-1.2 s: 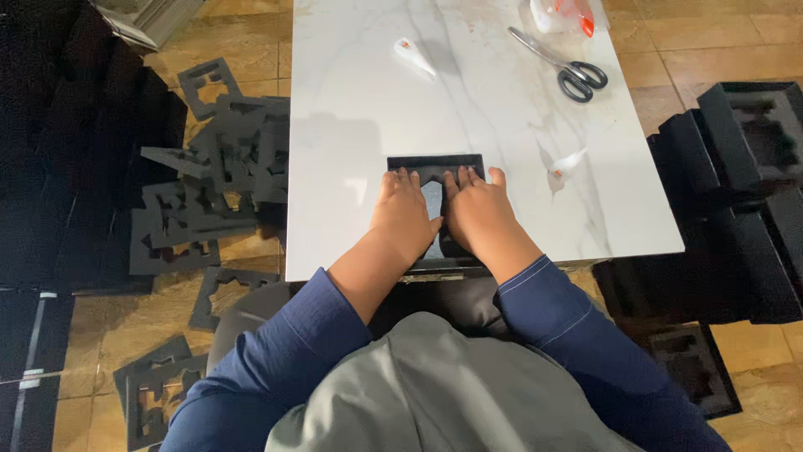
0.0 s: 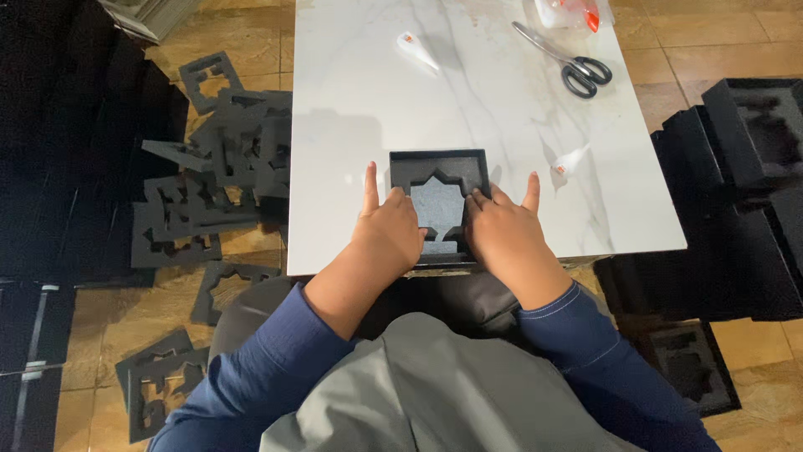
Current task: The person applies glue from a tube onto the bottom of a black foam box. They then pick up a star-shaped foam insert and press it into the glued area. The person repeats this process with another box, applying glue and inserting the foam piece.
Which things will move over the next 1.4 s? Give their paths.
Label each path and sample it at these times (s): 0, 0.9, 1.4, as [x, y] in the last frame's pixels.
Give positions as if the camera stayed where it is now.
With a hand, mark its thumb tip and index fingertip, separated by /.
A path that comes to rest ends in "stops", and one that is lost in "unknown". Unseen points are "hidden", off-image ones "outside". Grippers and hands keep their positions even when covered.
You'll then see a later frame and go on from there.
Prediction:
left hand: [425, 229]/[405, 211] [445, 271]/[412, 232] [431, 274]/[413, 229]
right hand: [469, 226]/[470, 201] [457, 250]/[475, 229] [469, 250]/[482, 234]

